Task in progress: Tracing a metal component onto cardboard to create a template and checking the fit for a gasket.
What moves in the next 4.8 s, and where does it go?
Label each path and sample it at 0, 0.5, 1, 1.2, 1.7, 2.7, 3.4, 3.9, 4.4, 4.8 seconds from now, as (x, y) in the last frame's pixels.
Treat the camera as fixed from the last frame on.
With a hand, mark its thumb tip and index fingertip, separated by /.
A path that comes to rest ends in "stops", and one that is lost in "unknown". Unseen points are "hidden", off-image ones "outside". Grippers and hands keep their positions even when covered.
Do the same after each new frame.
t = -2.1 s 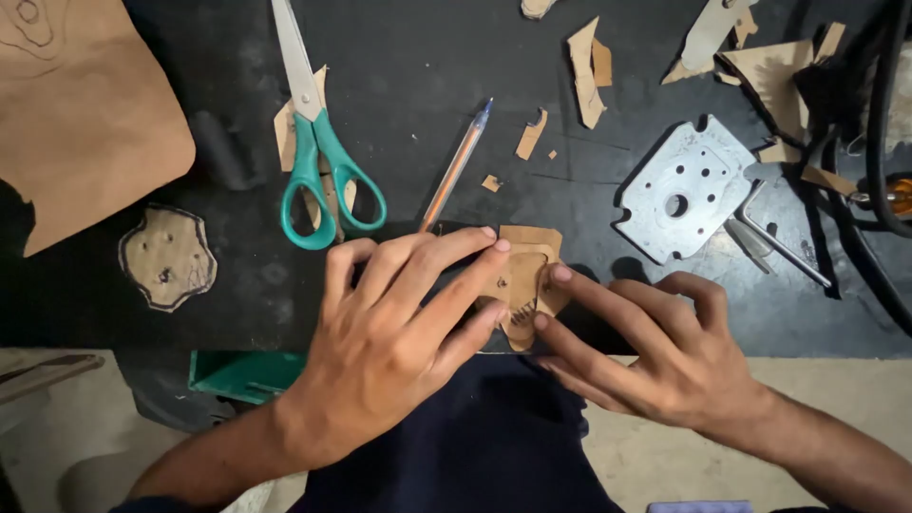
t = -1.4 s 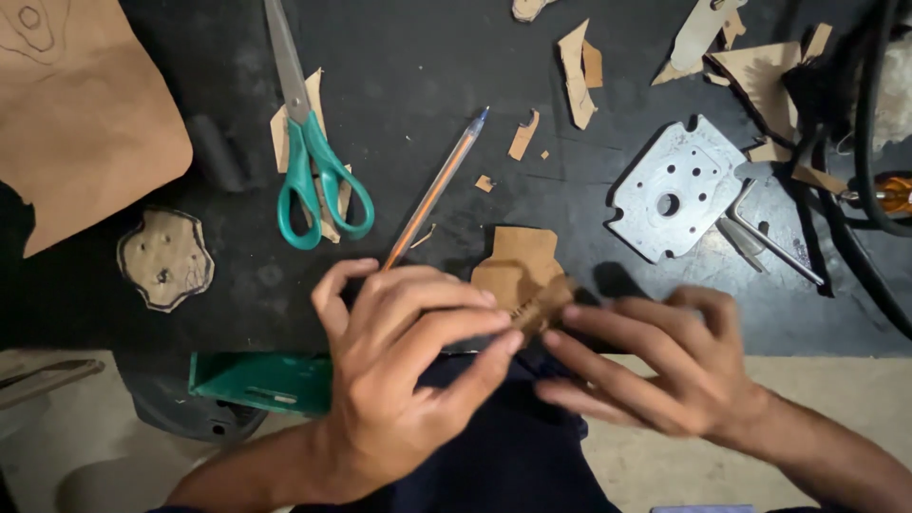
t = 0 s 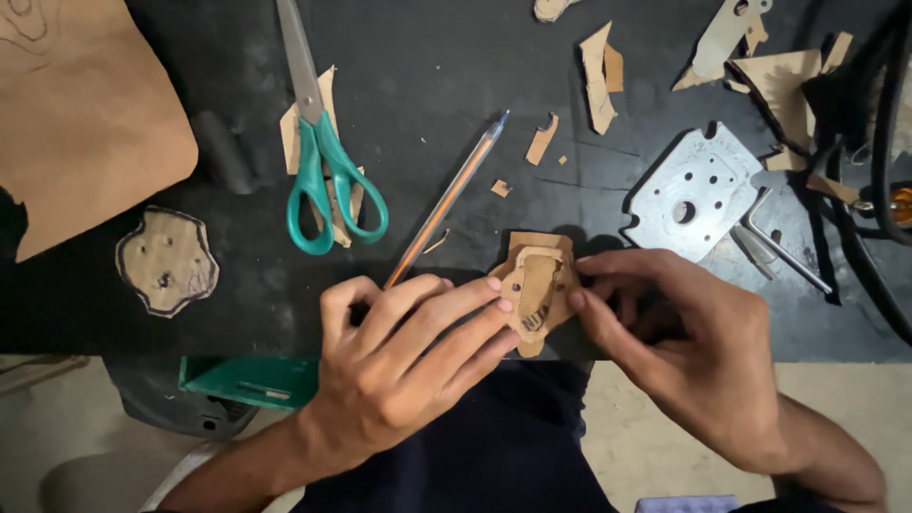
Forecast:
brown cardboard gasket cutout: (536, 292) (540, 291) (540, 291) (540, 291) (539, 293) (823, 245) (810, 267) (879, 219) (676, 264) (674, 265)
silver metal plate with holes: (694, 195) (694, 195) (694, 195) (694, 195) (694, 195) (694, 195) (694, 195) (696, 199) (659, 263) (653, 260)
left hand: (518, 318)/(504, 308) (513, 320)/(513, 307) (521, 334)/(514, 302) (523, 334)/(513, 299) (523, 334)/(509, 307) (794, 238)/(854, 267) (812, 289)/(770, 267) (722, 266)/(714, 171) (700, 347)/(648, 263) (658, 354)/(646, 284)
right hand: (575, 300)/(582, 271) (578, 304)/(568, 261) (570, 324)/(569, 260) (570, 322)/(570, 263) (567, 320)/(566, 265) (815, 330)/(817, 321) (827, 294)/(811, 249) outside (727, 254)/(725, 236) (708, 242)/(712, 233)

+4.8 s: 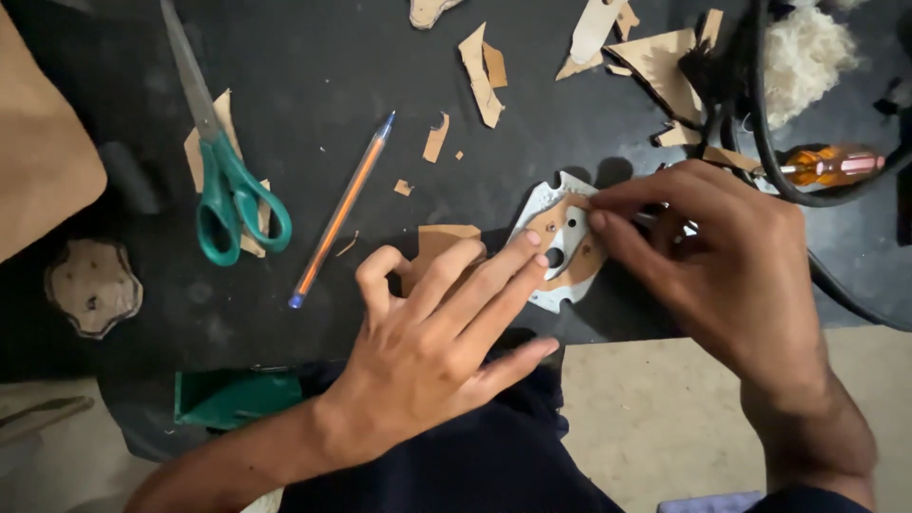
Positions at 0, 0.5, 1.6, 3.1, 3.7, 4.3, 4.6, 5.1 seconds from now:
small grey metal blade: (663, 227) (663, 227) (663, 227) (602, 258) (597, 257) (593, 257) (591, 257) (596, 250)
left hand: (559, 331)/(538, 263) (559, 328)/(544, 251) (560, 338)/(561, 277) (544, 353)/(547, 289) (540, 348)/(550, 281) (531, 340)/(538, 279) (529, 342)/(540, 276) (532, 343)/(534, 282)
right hand: (594, 217)/(595, 208) (614, 281)/(602, 258) (576, 311)/(584, 254) (627, 279)/(616, 248) (666, 265)/(604, 236) (633, 267)/(600, 242) (624, 269)/(599, 242) (627, 293)/(596, 248)

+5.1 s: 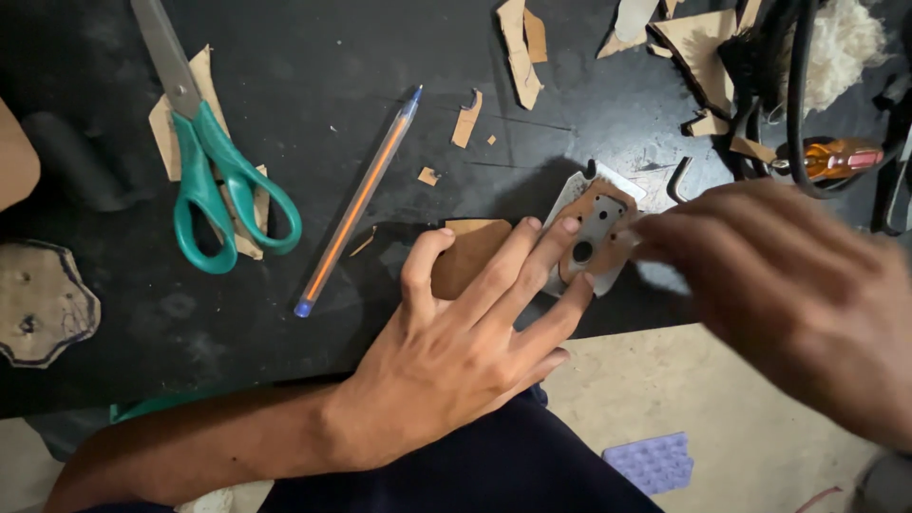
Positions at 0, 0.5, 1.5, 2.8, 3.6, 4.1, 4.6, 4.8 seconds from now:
small grey metal blade: (633, 239) (629, 241) (629, 237) (601, 226) (605, 224) hidden hidden hidden
right hand: (665, 284)/(642, 239) (671, 248)/(642, 247) (640, 244)/(657, 225) (613, 250)/(610, 212) (608, 243)/(613, 219) (599, 230)/(645, 222) (671, 231)/(640, 202) (673, 247)/(627, 210)

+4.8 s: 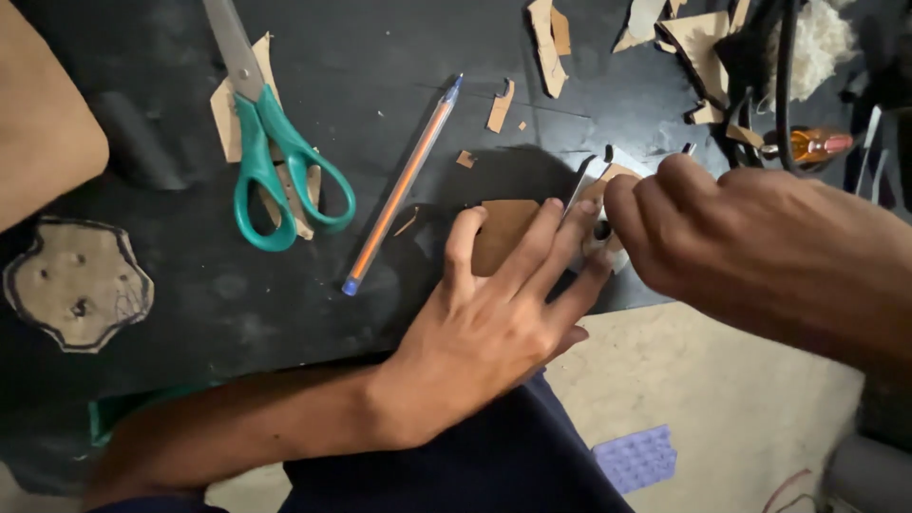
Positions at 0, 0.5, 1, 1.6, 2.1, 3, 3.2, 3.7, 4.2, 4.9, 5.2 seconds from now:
brown cardboard gasket cutout: (604, 211) (589, 231) (607, 222) (607, 219) (601, 215) (644, 226) (646, 228) (687, 246) (685, 303) (523, 259) (514, 252)
small grey metal blade: hidden hidden (627, 211) hidden hidden (735, 136) (710, 149) (717, 142) stops
left hand: (581, 314)/(606, 241) (566, 330)/(595, 258) (572, 339)/(617, 253) (574, 334)/(616, 250) (577, 335)/(610, 254) (650, 320)/(664, 245) (647, 291)/(663, 251) (685, 284)/(668, 295) (655, 353)/(636, 358) (514, 334)/(491, 323) (503, 289)/(492, 275)
right hand: (681, 213)/(638, 181) (645, 196)/(652, 198) (646, 236)/(634, 215) (692, 234)/(623, 208) (663, 229)/(643, 198) (737, 143)/(764, 123) (746, 161)/(794, 106) (775, 252)/(797, 232) (722, 342)/(662, 320) (575, 263)/(556, 276) (551, 262)/(552, 269)

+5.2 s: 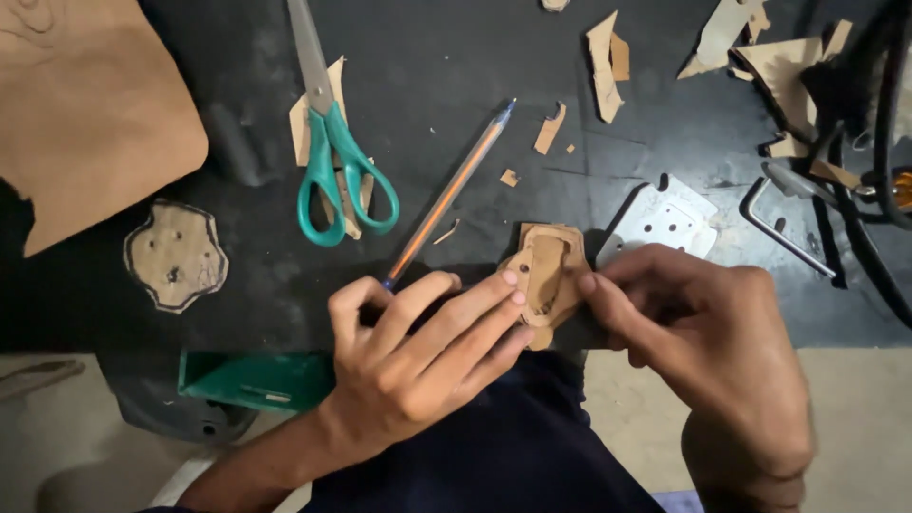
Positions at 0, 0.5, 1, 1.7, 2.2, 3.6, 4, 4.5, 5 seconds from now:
brown cardboard gasket cutout: (546, 276) (545, 282) (547, 282) (552, 284) (554, 284) (556, 285) (612, 303) (690, 242) (688, 239)
left hand: (526, 311)/(518, 296) (541, 319)/(517, 293) (536, 314)/(520, 285) (534, 332)/(525, 294) (566, 320)/(518, 312) (558, 304)/(534, 272) (599, 307)/(593, 313) (690, 210)/(692, 216) (682, 211)/(679, 205)
right hand: (583, 291)/(586, 298) (586, 304)/(593, 301) (581, 306)/(593, 315) (580, 306)/(580, 261) (578, 325)/(578, 250) (585, 317)/(597, 274) (620, 327)/(639, 318) (710, 257)/(721, 243) (706, 256)/(725, 245)

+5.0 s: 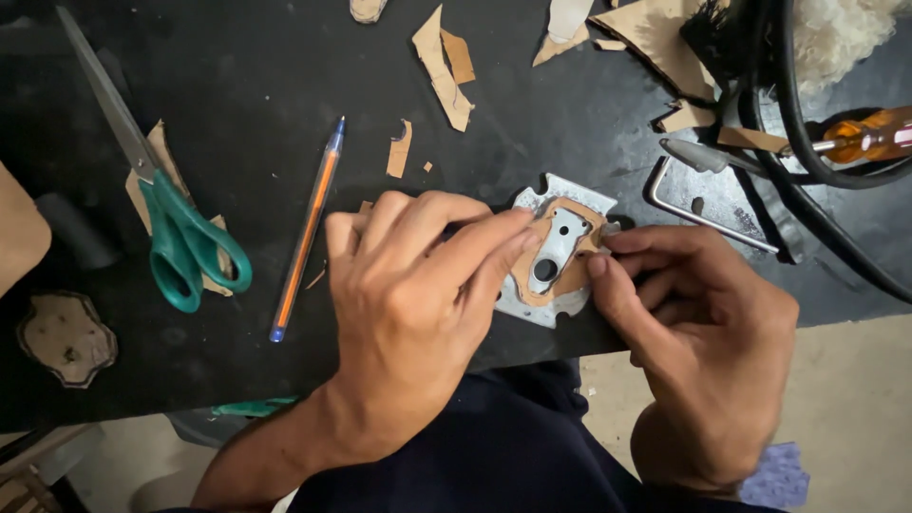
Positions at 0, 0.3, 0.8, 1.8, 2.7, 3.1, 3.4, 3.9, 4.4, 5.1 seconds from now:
brown cardboard gasket cutout: (557, 251) (555, 250) (556, 250) (410, 331) (406, 322) (406, 320) (409, 319) (409, 323) (416, 317) (415, 316)
silver metal plate with holes: (554, 249) (554, 249) (554, 249) (554, 249) (554, 249) (554, 249) (554, 249) (548, 223) (550, 201) (550, 201)
left hand: (535, 225)/(528, 220) (530, 231)/(523, 216) (552, 260)/(531, 224) (356, 343)/(356, 343) (359, 332)/(354, 327) (380, 337)/(360, 322) (407, 353)/(361, 319) (433, 376)/(367, 319) (430, 369)/(370, 320) (428, 370)/(365, 320)
right hand: (589, 262)/(611, 247) (586, 261)/(608, 246) (590, 258)/(609, 247) (476, 313)/(462, 309) (455, 341)/(461, 303) (457, 338)/(460, 306) (457, 342)/(443, 290) (523, 315)/(497, 256) (451, 362)/(442, 259) (445, 346)/(416, 264)

